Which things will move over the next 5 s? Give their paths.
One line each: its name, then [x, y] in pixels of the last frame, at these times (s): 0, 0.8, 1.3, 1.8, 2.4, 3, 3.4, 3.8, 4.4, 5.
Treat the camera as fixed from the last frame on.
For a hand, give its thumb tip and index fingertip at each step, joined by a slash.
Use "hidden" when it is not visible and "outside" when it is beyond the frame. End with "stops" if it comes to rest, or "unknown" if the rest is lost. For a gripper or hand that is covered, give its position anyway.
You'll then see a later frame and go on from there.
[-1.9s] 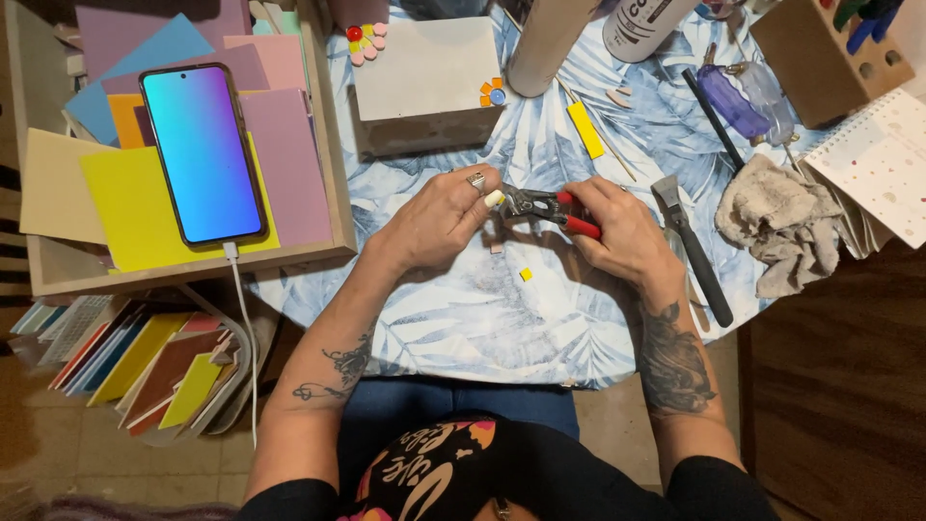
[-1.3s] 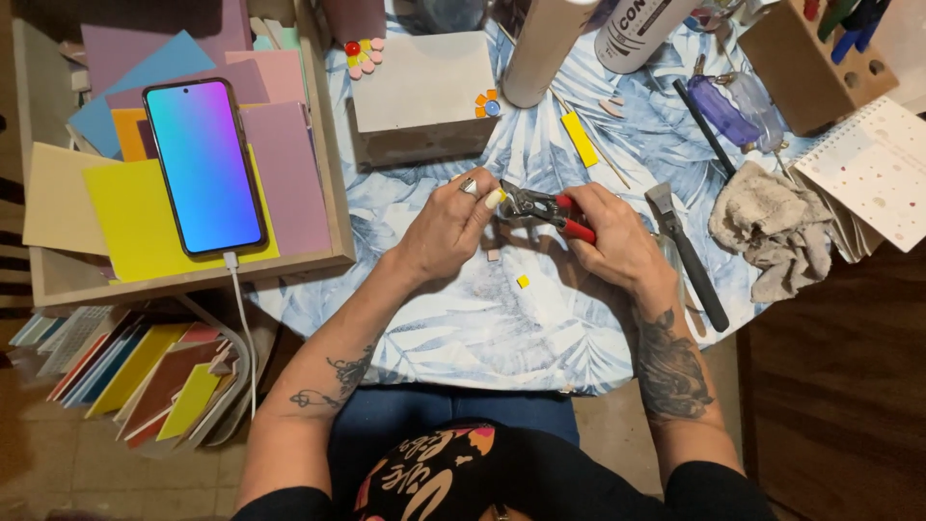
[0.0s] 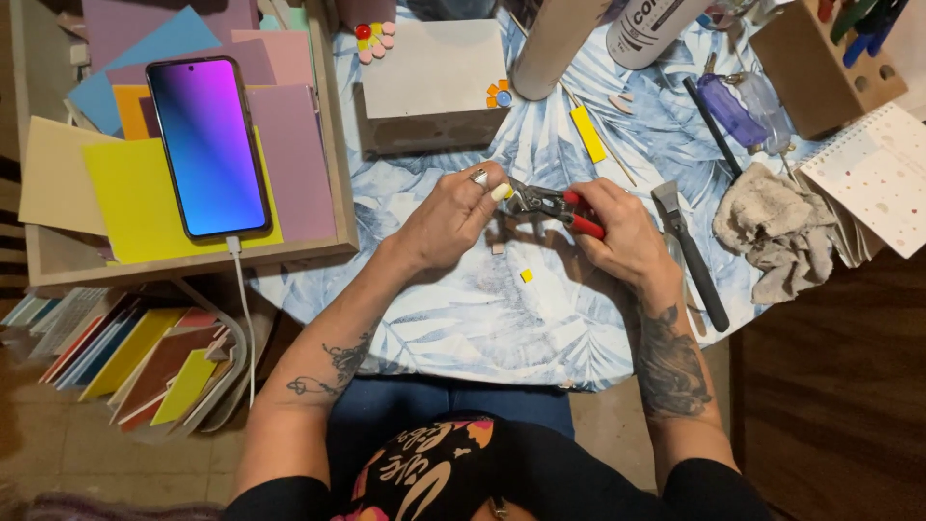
small rounded yellow tile piece: [508, 194] [505, 199] [506, 196] [499, 218] [507, 206] [509, 193] [508, 193] [511, 192] [511, 194] [506, 203]
left hand: [499, 187]/[500, 205] [495, 193]/[502, 207] [499, 188]/[498, 206] [493, 209]/[491, 219] [503, 200]/[499, 210] [502, 185]/[497, 202] [501, 185]/[501, 202] [501, 184]/[505, 199] [503, 187]/[507, 200] [495, 195]/[503, 204]

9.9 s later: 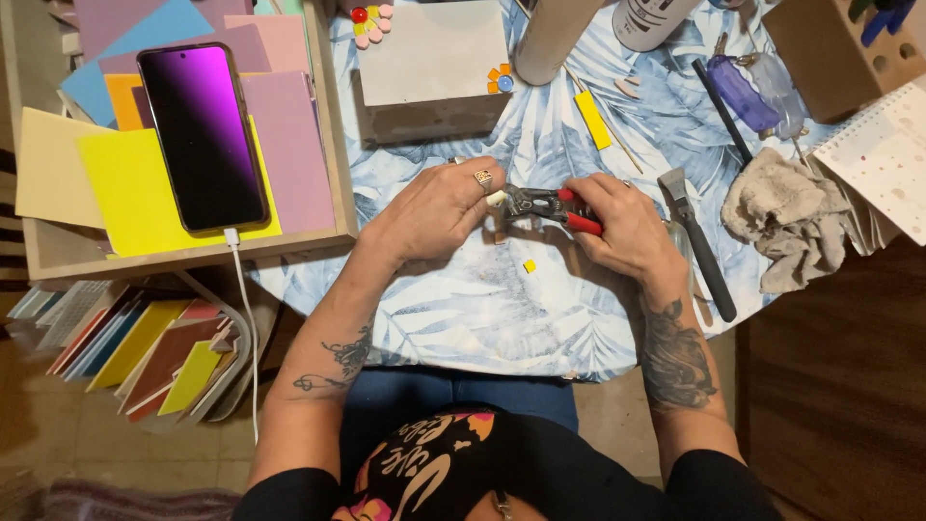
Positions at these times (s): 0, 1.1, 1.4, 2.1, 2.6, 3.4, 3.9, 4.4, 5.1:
small rounded yellow tile piece: [502, 200] [512, 184] [511, 183] [513, 181] [512, 185] [513, 190] [506, 198] [511, 183] [512, 185]
left hand: [495, 197]/[491, 204] [504, 175]/[505, 194] [502, 177]/[504, 193] [504, 175]/[505, 189] [504, 177]/[500, 196] [504, 182]/[501, 202] [497, 188]/[502, 202] [501, 176]/[504, 192] [503, 175]/[504, 194]

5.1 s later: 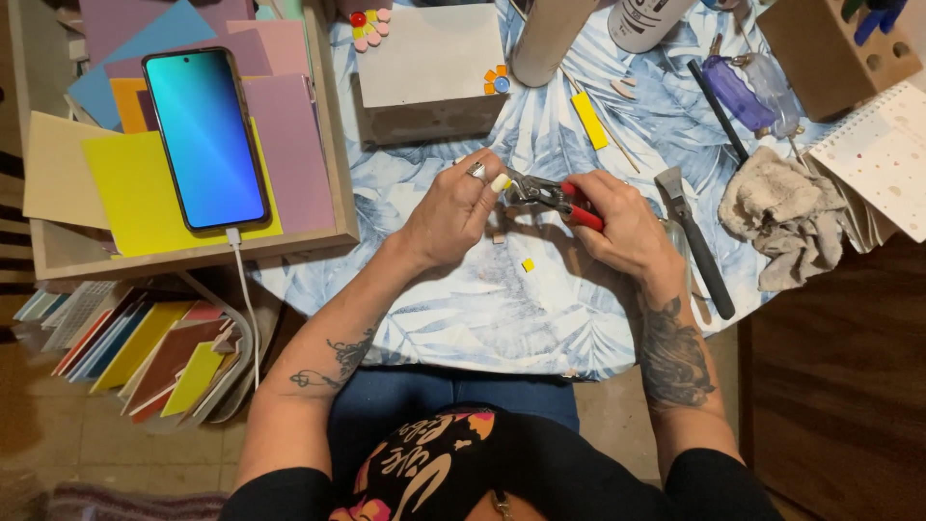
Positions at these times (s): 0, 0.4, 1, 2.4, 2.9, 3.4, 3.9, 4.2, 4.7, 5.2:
red-handled tile nippers: [563, 200] [566, 199] [564, 200] [567, 200] [573, 182] [588, 163] [573, 166] [562, 177] [529, 149] [529, 149]
small rounded yellow tile piece: [508, 184] [508, 186] [509, 186] [508, 189] [515, 189] [506, 171] [514, 174] [501, 164] [509, 148] [494, 90]
left hand: [499, 174]/[500, 193] [503, 177]/[504, 195] [500, 178]/[500, 196] [499, 182]/[499, 200] [513, 185]/[507, 196] [492, 165]/[515, 151] [501, 174]/[518, 149] [483, 156]/[501, 136] [483, 162]/[493, 122] [488, 176]/[501, 143]
right hand: [573, 225]/[562, 184] [571, 218]/[570, 191] [572, 224]/[561, 181] [575, 222]/[569, 192] [579, 202]/[580, 174] [589, 188]/[594, 164] [568, 197]/[605, 159] [545, 211]/[595, 157] [507, 145]/[506, 132] [490, 77]/[485, 60]

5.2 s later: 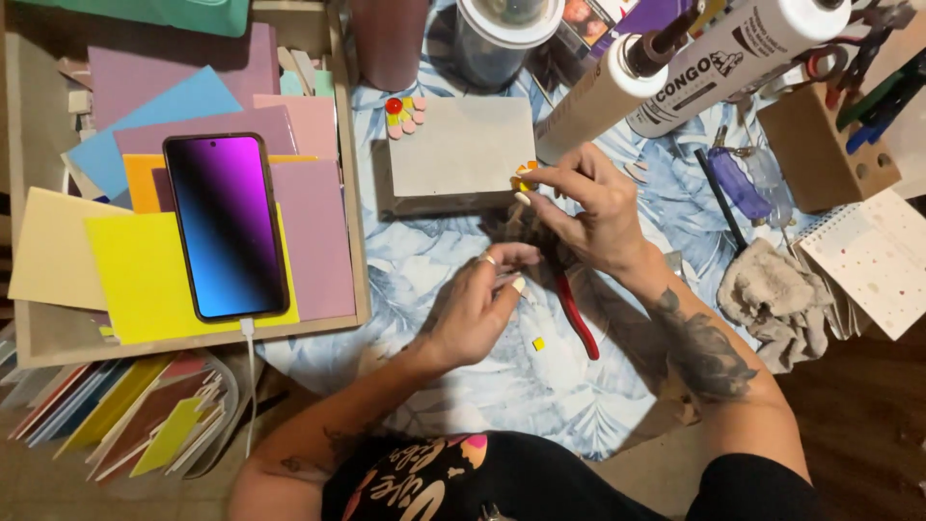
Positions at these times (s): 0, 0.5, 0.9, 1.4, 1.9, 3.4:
red-handled tile nippers: [567, 282] [567, 282] [567, 282] [567, 282] [567, 282] [618, 339]
small rounded yellow tile piece: [521, 184] [512, 178] [509, 182] [509, 181] stops
left hand: [517, 282]/[532, 249] [518, 292]/[543, 272] [518, 294]/[542, 278] [522, 296]/[544, 280] [514, 286]/[535, 268] [527, 310]/[527, 294]
right hand: [528, 191]/[527, 177] [506, 187]/[514, 154] [503, 188]/[511, 171] [503, 184]/[511, 167] [559, 294]/[592, 285] [585, 344]/[586, 318]

